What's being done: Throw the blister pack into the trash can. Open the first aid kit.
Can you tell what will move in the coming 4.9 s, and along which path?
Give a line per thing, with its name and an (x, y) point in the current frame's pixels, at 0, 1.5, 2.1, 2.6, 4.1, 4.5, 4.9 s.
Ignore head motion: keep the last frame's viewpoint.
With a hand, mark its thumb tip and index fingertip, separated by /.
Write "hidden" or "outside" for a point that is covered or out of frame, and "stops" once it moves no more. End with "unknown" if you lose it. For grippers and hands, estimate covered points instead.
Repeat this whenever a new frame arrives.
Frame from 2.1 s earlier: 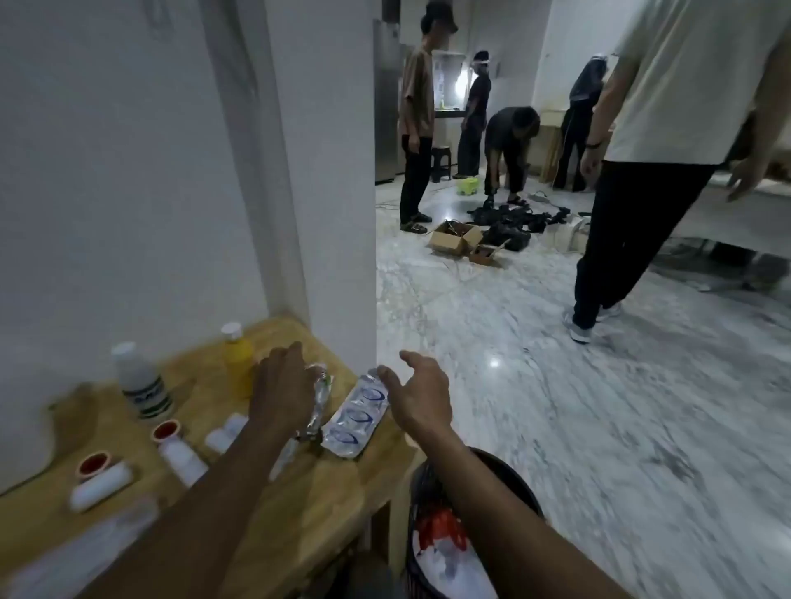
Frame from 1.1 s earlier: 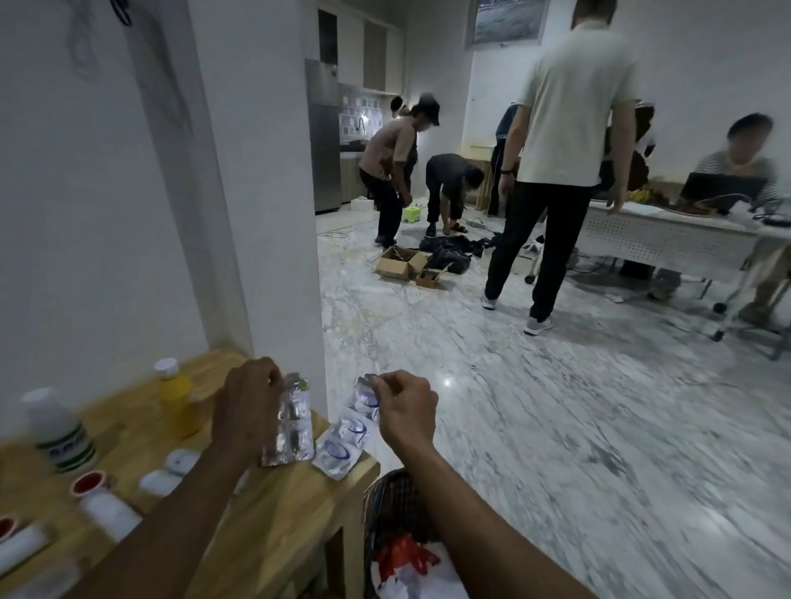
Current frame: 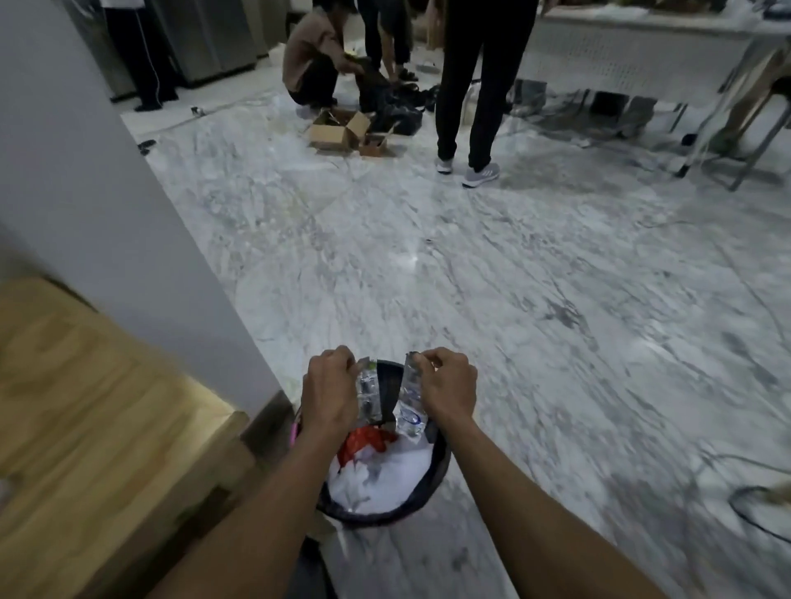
blister pack with blue print: (412, 398) (396, 553) hidden hidden hidden hidden hidden
silver foil blister pack: (367, 392) (358, 581) hidden hidden hidden hidden hidden
left hand: (358, 359)/(351, 373) (338, 360)/(305, 325) unknown
right hand: (419, 353)/(417, 361) (379, 348)/(399, 329) outside unknown

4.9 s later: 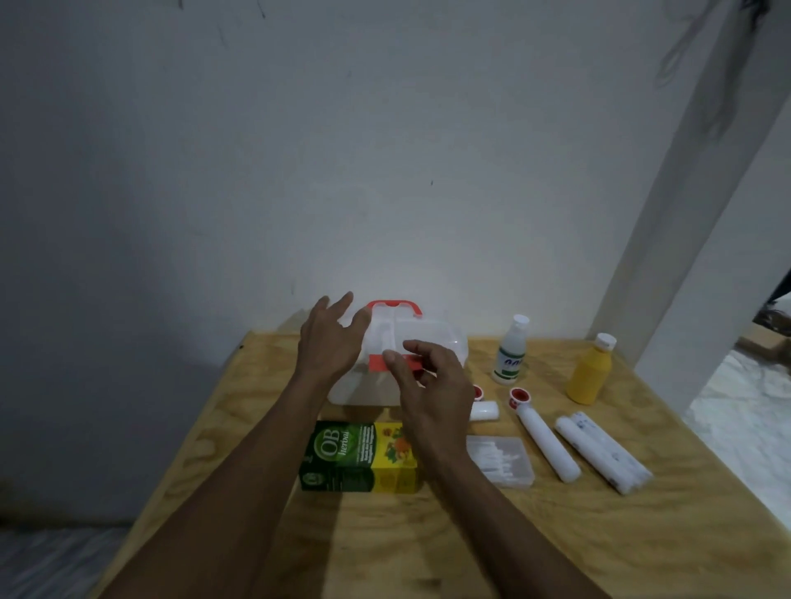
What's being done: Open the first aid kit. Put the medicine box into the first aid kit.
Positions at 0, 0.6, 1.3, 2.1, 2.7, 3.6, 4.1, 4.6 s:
white first aid kit with clear lid and red latch: (394, 354) (389, 357) (395, 340) stops
green and yellow medicine box: (360, 457) (360, 457) (360, 457) (360, 457) (360, 457) (360, 457) (374, 451) (456, 315)
left hand: (365, 305)/(348, 290) (365, 302)/(344, 288) (362, 297)/(325, 298) (380, 332)/(344, 307) (377, 332)/(338, 310) (380, 334)/(325, 308) stops
right hand: (390, 351)/(404, 340) (401, 352)/(407, 344) (405, 233)/(411, 226) (411, 205)/(416, 195) (416, 214)/(426, 194) (371, 466)/(375, 408) (382, 464)/(386, 411) (464, 315)/(468, 282)

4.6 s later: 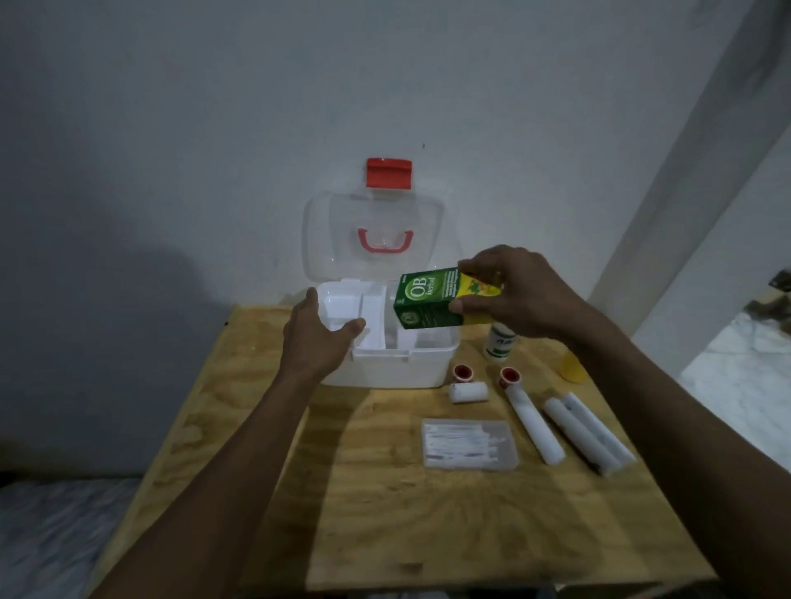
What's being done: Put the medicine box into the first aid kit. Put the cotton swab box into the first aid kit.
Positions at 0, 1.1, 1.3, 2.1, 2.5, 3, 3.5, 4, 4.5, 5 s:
green and yellow medicine box: (446, 298) (403, 337) (402, 337) (394, 340) stops
clear cotton swab box: (468, 445) (468, 445) (468, 445) (468, 445) (468, 445) (468, 445) (468, 445) (471, 444) (483, 363) (427, 305)
left hand: (362, 315)/(311, 285) (364, 317)/(326, 286) (362, 317)/(322, 286) (364, 316)/(329, 288) (365, 317)/(331, 289) (363, 315)/(324, 285) (365, 317)/(316, 288) (368, 318)/(319, 289) stops
right hand: (454, 301)/(460, 263) (416, 346)/(397, 320) (410, 322)/(392, 301) (373, 308)/(383, 274) (373, 306)/(381, 277) (377, 302)/(382, 275) (457, 332)/(462, 315) (476, 474)/(478, 415) (493, 386)/(495, 339) (434, 315)/(436, 279)

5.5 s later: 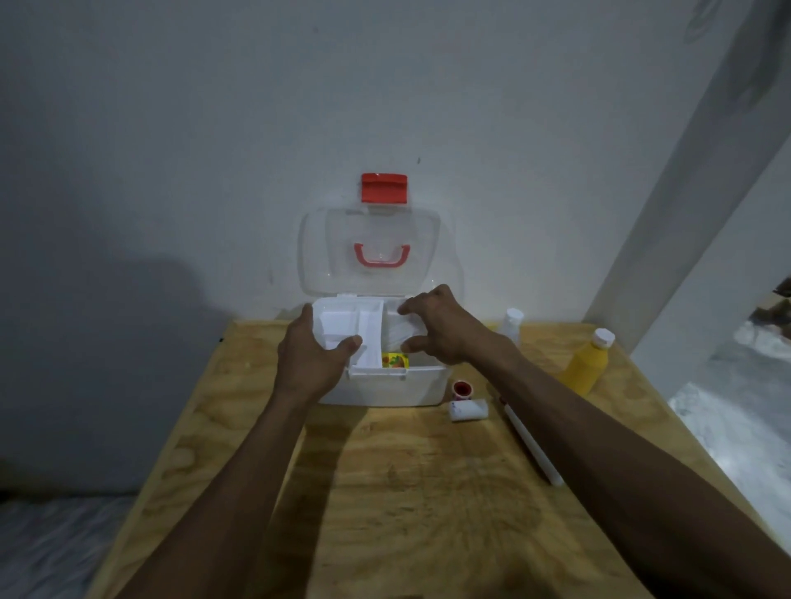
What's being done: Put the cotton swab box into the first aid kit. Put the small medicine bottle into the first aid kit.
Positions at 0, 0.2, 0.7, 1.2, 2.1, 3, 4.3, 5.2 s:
small red and white tape roll: (462, 390) (462, 390) (462, 390) (462, 390) (462, 390) (462, 390) (462, 390) (464, 407)
left hand: (358, 333)/(318, 303) (358, 334)/(318, 304) (359, 335)/(320, 305) (360, 335)/(323, 305) (360, 333)/(324, 304) (361, 334)/(323, 304) (491, 403)/(479, 398) (486, 410)/(476, 411)
right hand: (401, 344)/(402, 304) (401, 350)/(397, 310) (393, 339)/(392, 306) (398, 345)/(398, 316) (369, 316)/(377, 290) (366, 319)/(378, 285) (508, 397)/(504, 393) (514, 395)/(513, 401)

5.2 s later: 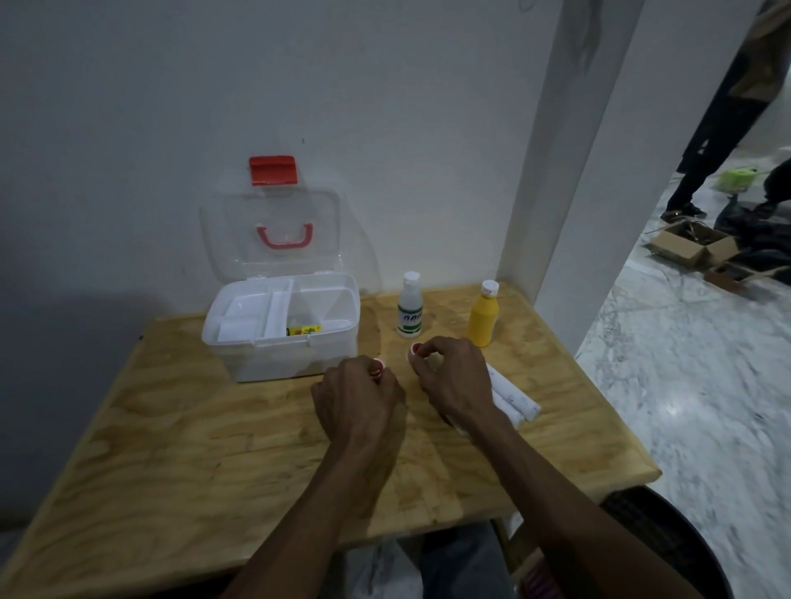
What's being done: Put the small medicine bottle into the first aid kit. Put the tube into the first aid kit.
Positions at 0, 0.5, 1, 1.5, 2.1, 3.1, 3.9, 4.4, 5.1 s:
small red and white tape roll: (376, 367) (310, 323) (226, 286) (232, 297) (228, 304) hidden (230, 306) stops
small red and white tape roll: (418, 351) (367, 300) (262, 274) (250, 290) (252, 295) hidden (254, 298) stops
short white gauze roll: (360, 380) (360, 380) (360, 380) (360, 380) (360, 380) (360, 380) (386, 403) (286, 352) (227, 322)
long white gauze roll: (455, 420) (455, 420) (455, 420) (455, 420) (455, 420) (455, 420) (438, 397) (376, 331) (268, 299)
left hand: (384, 363)/(378, 367) (320, 323)/(316, 318) (235, 284)/(232, 287) (238, 299)/(235, 297) (233, 303)/(225, 291) (269, 304)/(257, 291) (393, 399)/(388, 402) (296, 356)/(286, 339) (233, 317)/(224, 303)
right hand: (410, 347)/(415, 354) (358, 301)/(366, 307) (255, 276)/(266, 280) (243, 294)/(248, 289) (243, 299)/(249, 291) (369, 311)/(373, 302) (434, 395)/(432, 383) (370, 331)/(382, 321) (262, 284)/(283, 277)

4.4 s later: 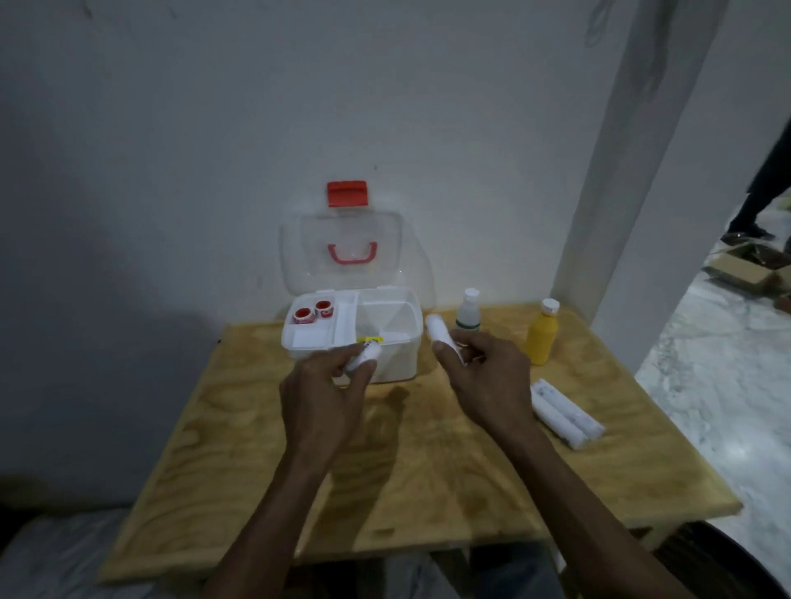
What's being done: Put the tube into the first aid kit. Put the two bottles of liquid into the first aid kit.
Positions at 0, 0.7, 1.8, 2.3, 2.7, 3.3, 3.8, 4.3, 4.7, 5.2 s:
short white gauze roll: (363, 358) (308, 331) (313, 333) (303, 338) stops
long white gauze roll: (445, 342) (341, 310) (342, 319) (341, 322) (341, 322) (341, 322) (341, 322) hidden hidden hidden
white bottle with green label: (468, 315) (468, 315) (468, 315) (468, 315) (468, 315) (471, 309) (467, 295) (370, 280) (376, 299) (381, 315)
yellow bottle with white cap: (541, 332) (541, 332) (541, 332) (541, 332) (541, 332) (539, 333) (517, 297) (405, 292) (400, 313) (399, 322)
left hand: (372, 362)/(362, 346) (311, 325)/(301, 312) (313, 324)/(302, 312) (463, 376)/(450, 358) (506, 344)/(484, 318) (481, 301)/(474, 285) (467, 260)/(459, 250) (364, 250)/(356, 244) (375, 272)/(368, 266) (390, 290)/(387, 281)
right hand: (440, 342)/(448, 333) (335, 296)/(352, 290) (343, 302)/(352, 291) (522, 350)/(524, 344) (555, 337)/(568, 321) (543, 307)/(547, 300) (530, 262)/(532, 259) (409, 265)/(412, 260) (397, 283)/(402, 277) (396, 300)/(398, 299)

